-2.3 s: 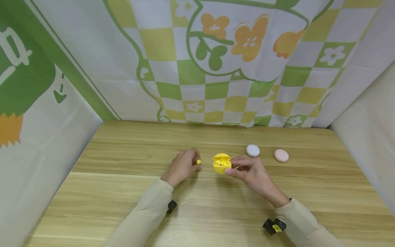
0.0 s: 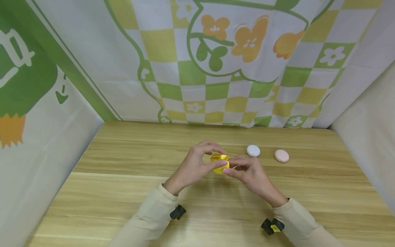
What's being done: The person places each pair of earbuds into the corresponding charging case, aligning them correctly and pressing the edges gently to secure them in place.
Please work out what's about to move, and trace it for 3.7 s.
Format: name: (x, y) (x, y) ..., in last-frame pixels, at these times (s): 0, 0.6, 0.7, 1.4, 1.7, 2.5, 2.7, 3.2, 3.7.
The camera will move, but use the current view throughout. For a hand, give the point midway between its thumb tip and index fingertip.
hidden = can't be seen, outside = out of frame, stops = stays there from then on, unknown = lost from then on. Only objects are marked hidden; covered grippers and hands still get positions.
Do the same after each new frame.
yellow charging case: (220, 165) (221, 163) (221, 163) (220, 163) (221, 163) (220, 164) (219, 165) (220, 162) (225, 154)
left hand: (220, 159) (214, 149) (212, 148) (212, 156) (213, 157) (213, 162) (212, 163) (208, 157) (196, 153)
right hand: (217, 166) (218, 166) (218, 166) (218, 167) (218, 165) (217, 164) (214, 167) (213, 163) (217, 154)

